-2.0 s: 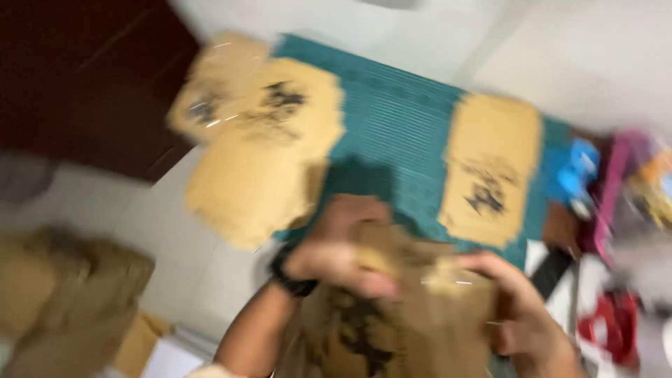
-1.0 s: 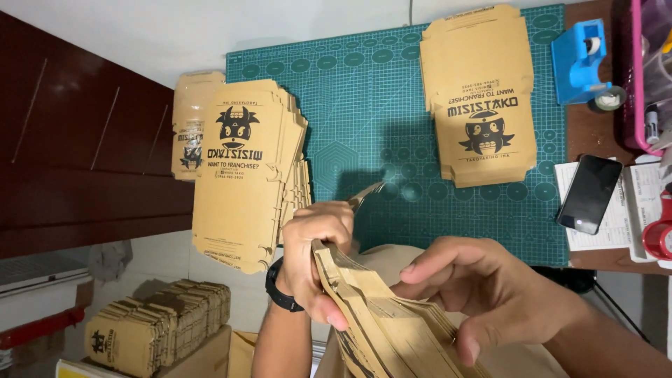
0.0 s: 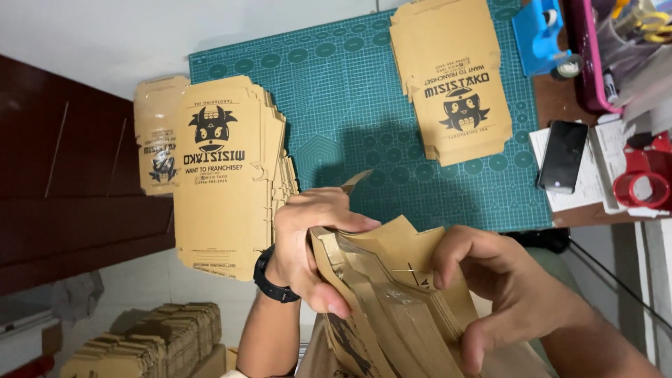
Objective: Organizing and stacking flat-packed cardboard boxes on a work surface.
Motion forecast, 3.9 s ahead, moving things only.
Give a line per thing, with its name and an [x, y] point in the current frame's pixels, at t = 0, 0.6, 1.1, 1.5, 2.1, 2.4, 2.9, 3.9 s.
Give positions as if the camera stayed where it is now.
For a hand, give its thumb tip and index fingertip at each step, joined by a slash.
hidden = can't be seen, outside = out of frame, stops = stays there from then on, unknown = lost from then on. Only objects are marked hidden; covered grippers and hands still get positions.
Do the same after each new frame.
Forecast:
bundle of flat printed cardboard boxes: [394, 305] [369, 325] [375, 333] [379, 330] [378, 293] [379, 271] [375, 246] [371, 245]
left hand: [343, 310]/[371, 227] [315, 328]/[356, 238] [328, 334]/[368, 244] [338, 326]/[377, 236] [329, 295]/[360, 206] [331, 273]/[357, 189] [331, 251]/[355, 172] [327, 244]/[352, 165]
right hand: [474, 360]/[450, 286] [429, 329]/[406, 323] outside/[434, 326] [449, 348]/[424, 338] [442, 359]/[435, 299] [450, 319]/[434, 274] [447, 284]/[420, 261] [429, 306]/[430, 265]

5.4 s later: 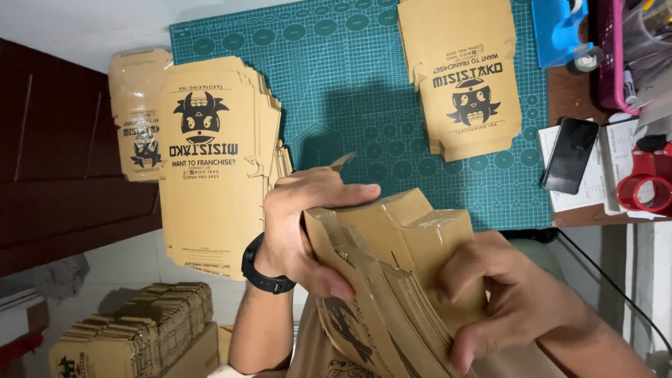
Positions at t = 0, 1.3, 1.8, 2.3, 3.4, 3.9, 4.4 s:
bundle of flat printed cardboard boxes: [394, 289] [397, 290] [399, 286] [401, 287] [402, 280] [399, 266] [527, 96]
batch of flat printed cardboard boxes: hidden hidden hidden hidden hidden [317, 274] [224, 248]
left hand: [346, 295]/[371, 193] [347, 296]/[372, 193] [355, 297]/[376, 187] [359, 299]/[377, 189] [355, 292]/[348, 143] [307, 305]/[337, 248] [96, 293]/[103, 315]
right hand: [463, 366]/[455, 303] [454, 361]/[457, 309] [454, 369]/[454, 313] [446, 308]/[447, 297] [441, 305]/[431, 304] [430, 304]/[421, 281] [627, 147]/[607, 72]

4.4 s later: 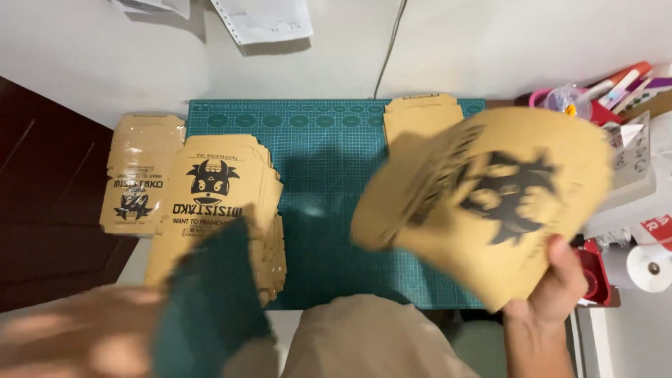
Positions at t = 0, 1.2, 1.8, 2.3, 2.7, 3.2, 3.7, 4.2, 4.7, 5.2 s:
bundle of flat printed cardboard boxes: [488, 200] [436, 180] [429, 177] hidden hidden hidden hidden hidden hidden hidden
stack of flat printed cardboard boxes: [420, 118] [420, 118] [420, 118] [473, 125] [475, 133] [488, 155] [440, 183] [432, 193] [428, 189] [430, 184]
batch of flat printed cardboard boxes: [210, 310] [210, 232] [202, 227] stops
left hand: [98, 345]/[97, 371] [274, 197]/[263, 176] [337, 140]/[340, 124] [419, 117]/[402, 113] [422, 125]/[402, 122] [397, 167]/[382, 140] [363, 205]/[339, 171] [363, 211]/[321, 175] [362, 203]/[335, 167] [366, 193]/[342, 170]
right hand: [555, 241]/[537, 190] [451, 231]/[440, 238] [443, 230]/[440, 241] [447, 218]/[441, 219] [453, 219]/[447, 225] [475, 258]/[485, 251] [470, 253]/[487, 238] [464, 236]/[519, 206] [475, 228]/[508, 194] [481, 215]/[513, 187]

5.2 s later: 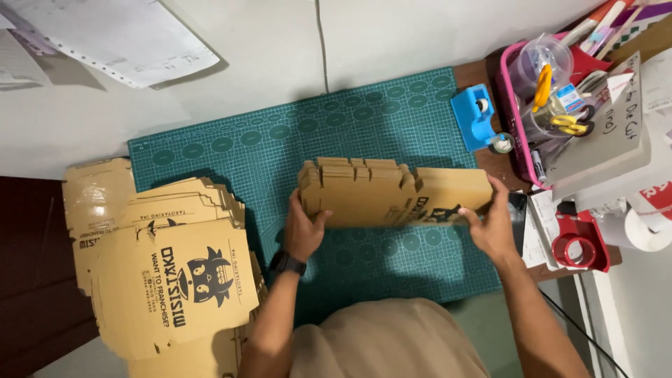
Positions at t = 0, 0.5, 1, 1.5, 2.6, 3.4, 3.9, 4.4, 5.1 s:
stack of flat printed cardboard boxes: [395, 194] [383, 223] [411, 170] [416, 136] [418, 133] [411, 146] stops
batch of flat printed cardboard boxes: [173, 286] [173, 286] [173, 286] [173, 286] [173, 286] [182, 265] [200, 264] [218, 283] [214, 295]
left hand: [332, 210]/[302, 188] [323, 219]/[295, 193] [390, 119]/[392, 98] [370, 108]/[358, 90] [375, 125]/[360, 119] [98, 315]/[88, 308] [75, 312]/[90, 300] outside outside
right hand: [459, 207]/[489, 172] [439, 225]/[453, 213] [444, 225]/[444, 238] [448, 191]/[447, 194] [447, 133]/[457, 117] [309, 217]/[306, 205] [244, 276]/[252, 266] [151, 219]/[154, 196] [126, 253]/[152, 214]

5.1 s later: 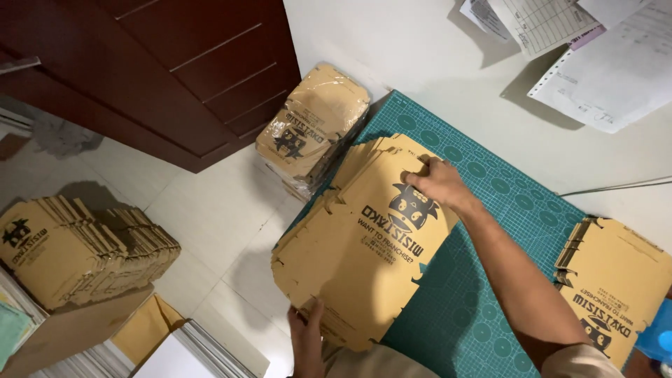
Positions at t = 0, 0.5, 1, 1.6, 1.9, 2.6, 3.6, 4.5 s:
batch of flat printed cardboard boxes: [365, 247] [391, 298] outside outside outside outside outside outside
left hand: [318, 300]/[303, 294] [320, 332]/[289, 310] [460, 345]/[455, 317] [509, 377]/[489, 326] [495, 373]/[479, 319] [479, 373]/[460, 308] [487, 377]/[484, 332] outside
right hand: [401, 176]/[421, 164] [477, 279]/[478, 253] outside outside outside/[567, 364] outside outside outside

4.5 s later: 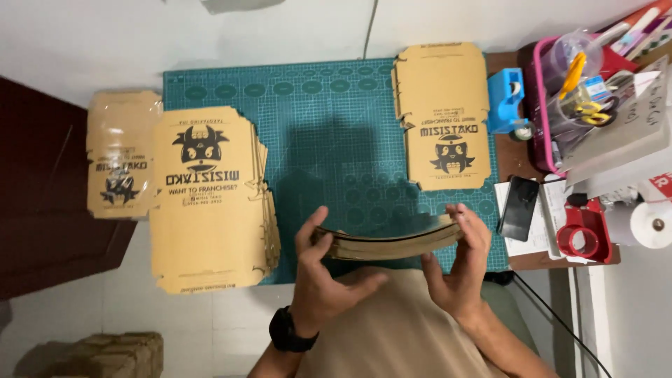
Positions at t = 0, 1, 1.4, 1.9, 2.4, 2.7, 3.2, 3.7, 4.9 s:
batch of flat printed cardboard boxes: [388, 239] [382, 242] [377, 250] [383, 250] [381, 257] [375, 274] [407, 275] [396, 272] [398, 259]
left hand: [381, 275]/[331, 239] [357, 223]/[358, 234] [350, 220]/[360, 213] [383, 249]/[358, 235] [378, 196]/[346, 190] [382, 214]/[363, 212] [393, 290]/[398, 259] [370, 286]/[292, 247] [345, 271]/[328, 246]
right hand: [431, 251]/[459, 217] [397, 252]/[429, 230] [415, 298]/[439, 305] [403, 272]/[415, 258] [441, 310]/[429, 320] [423, 316]/[414, 301] [409, 280]/[422, 247] [417, 285]/[458, 248] [435, 288]/[463, 256]

